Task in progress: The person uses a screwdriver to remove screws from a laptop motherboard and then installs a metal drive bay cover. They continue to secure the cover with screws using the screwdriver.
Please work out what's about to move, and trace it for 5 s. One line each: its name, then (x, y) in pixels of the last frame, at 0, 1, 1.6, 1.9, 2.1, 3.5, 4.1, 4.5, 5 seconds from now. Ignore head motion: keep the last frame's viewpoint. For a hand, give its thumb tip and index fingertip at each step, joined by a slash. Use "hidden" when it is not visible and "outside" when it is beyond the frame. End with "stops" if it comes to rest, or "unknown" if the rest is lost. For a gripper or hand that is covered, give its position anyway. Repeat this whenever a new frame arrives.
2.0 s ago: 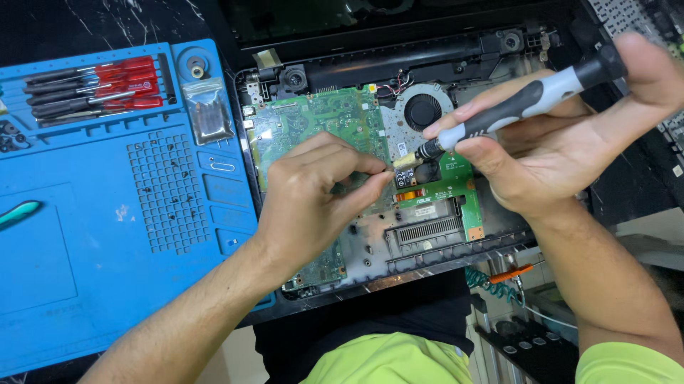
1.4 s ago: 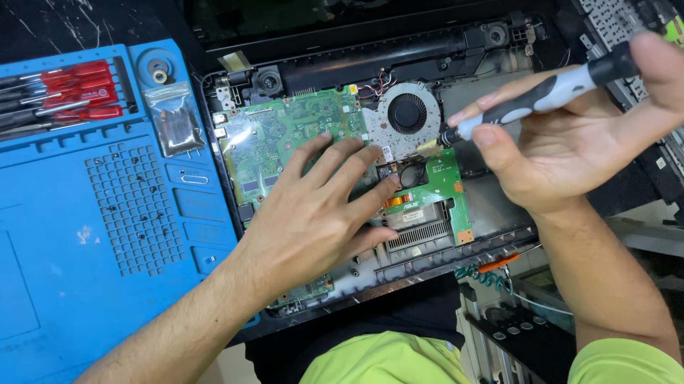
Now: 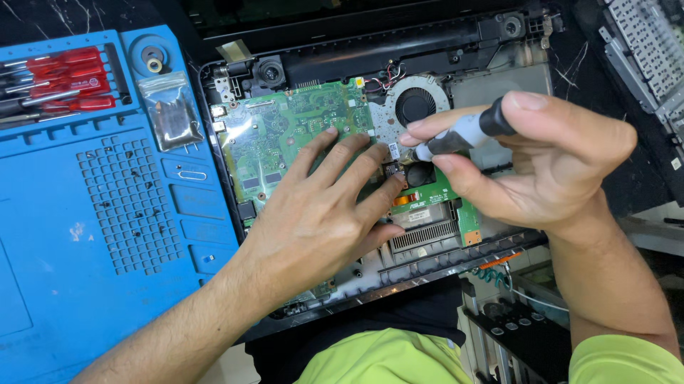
grey and black precision screwdriver: (462, 134) (479, 145) (477, 140) (468, 145) (493, 133) (483, 134) (499, 126) (491, 126) (484, 122)
left hand: (404, 232)/(397, 181) (410, 234)/(401, 182) (406, 237)/(397, 187) (403, 236)/(396, 190) (404, 238)/(396, 196) (401, 239)/(396, 195) stops
right hand: (439, 162)/(509, 111) (421, 145)/(493, 141) (440, 180)/(545, 133) (450, 166)/(514, 128) (429, 151)/(544, 137) (422, 170)/(502, 119) (461, 149)/(537, 136) (464, 151)/(519, 130) (457, 146)/(519, 136)

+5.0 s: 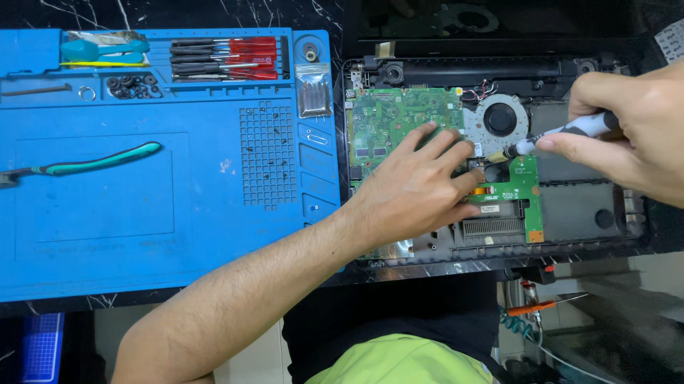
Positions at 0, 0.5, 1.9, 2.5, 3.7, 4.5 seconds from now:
grey and black precision screwdriver: (566, 131) (559, 137) (568, 134) (669, 94) (582, 136) (565, 157)
right hand: (539, 149)/(597, 145) (537, 156)/(584, 131) (525, 149)/(594, 125) (674, 104)/(667, 73) (570, 136)/(565, 130) (557, 172)/(542, 156)

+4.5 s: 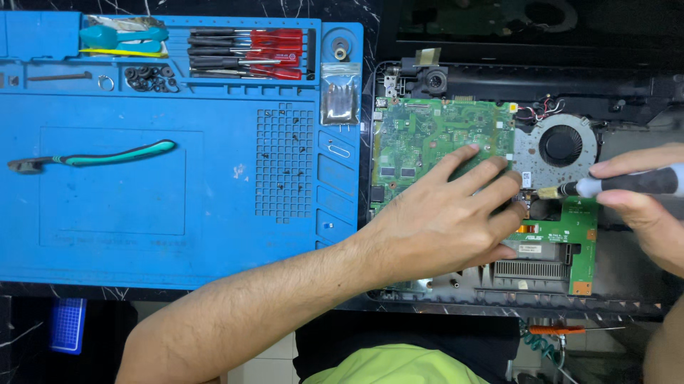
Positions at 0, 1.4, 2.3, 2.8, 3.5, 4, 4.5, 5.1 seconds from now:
grey and black precision screwdriver: (631, 183) (635, 190) (645, 186) (637, 192) outside outside (408, 90) (357, 86)
left hand: (512, 261)/(515, 215) (513, 255)/(516, 210) (513, 254)/(519, 210) (511, 255)/(521, 210) (511, 260)/(530, 209) (525, 274)/(529, 210) (526, 261)/(525, 199) (551, 337)/(502, 290)
right hand: (616, 200)/(600, 178) (598, 202)/(601, 180) (593, 211)/outside (571, 211)/outside outside outside (381, 112)/(454, 45) (343, 110)/(385, 59)

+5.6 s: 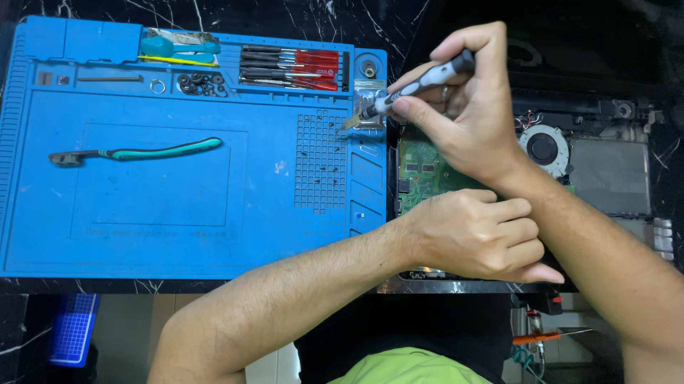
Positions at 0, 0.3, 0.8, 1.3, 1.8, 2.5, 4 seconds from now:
grey and black precision screwdriver: (415, 87) (605, 81) outside (683, 135) outside outside outside
left hand: (564, 286)/(512, 257) (572, 245)/(514, 231) (539, 186)/(532, 151) (526, 170)/(526, 162) (529, 181)/(529, 170) (536, 183)/(529, 158) (566, 218)/(577, 161)
right hand: (396, 109)/(444, 67) (594, 88)/outside outside (663, 144)/outside (641, 162)/outside (649, 159)/outside outside

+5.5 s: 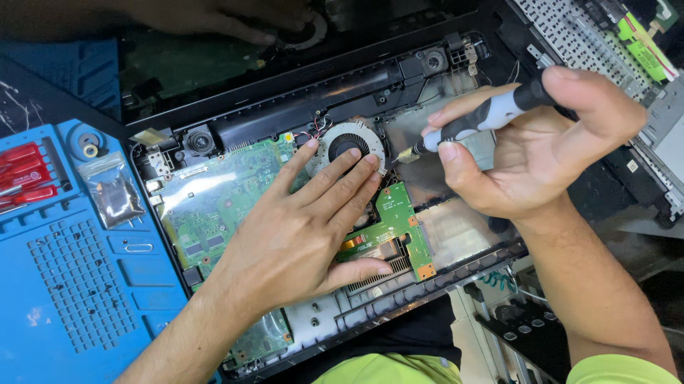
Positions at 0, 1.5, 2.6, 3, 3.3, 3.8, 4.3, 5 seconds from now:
grey and black precision screwdriver: (479, 119) (470, 122) (474, 116) (472, 122) (468, 123) (480, 135) (485, 138) (455, 138)
left hand: (394, 277)/(380, 177) (390, 279)/(379, 180) (359, 218)/(347, 204) (340, 208)/(333, 202) (341, 212)/(330, 201) (339, 209)/(330, 191) (338, 211)/(329, 187) (319, 198)/(302, 179)
right hand: (448, 151)/(553, 94) (435, 148)/(543, 97) (445, 143)/(560, 58) (447, 150)/(555, 74) (443, 155)/(553, 76) (451, 159)/(593, 88) (450, 158)/(589, 98) (451, 155)/(520, 100)

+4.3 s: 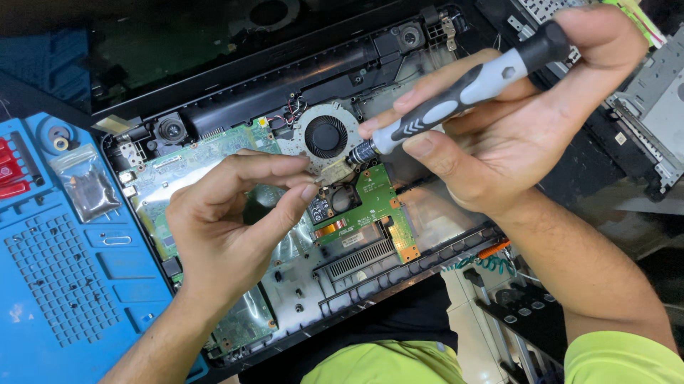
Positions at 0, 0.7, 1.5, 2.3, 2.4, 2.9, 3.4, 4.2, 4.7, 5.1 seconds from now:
grey and black precision screwdriver: (447, 103) (422, 109) (451, 71) (516, 125) (513, 129) (501, 124) (481, 116) (335, 244) (316, 270) (304, 279)
left hand: (312, 192)/(301, 169) (291, 180)/(272, 161) (296, 182)/(280, 148) (380, 303)/(365, 234) (383, 310)/(371, 236) (220, 192)/(202, 148) (240, 308)/(231, 202) (239, 305)/(236, 206) (239, 305)/(236, 206) (244, 309)/(237, 206)
right hand: (417, 130)/(544, 48) (418, 126)/(486, 64) (480, 65)/outside (525, 124)/(589, 74) (523, 127)/(590, 76) (514, 119)/(576, 73) (468, 134)/(564, 59) (310, 255)/(322, 212) (309, 276)/(317, 265) (312, 291)/(297, 273)

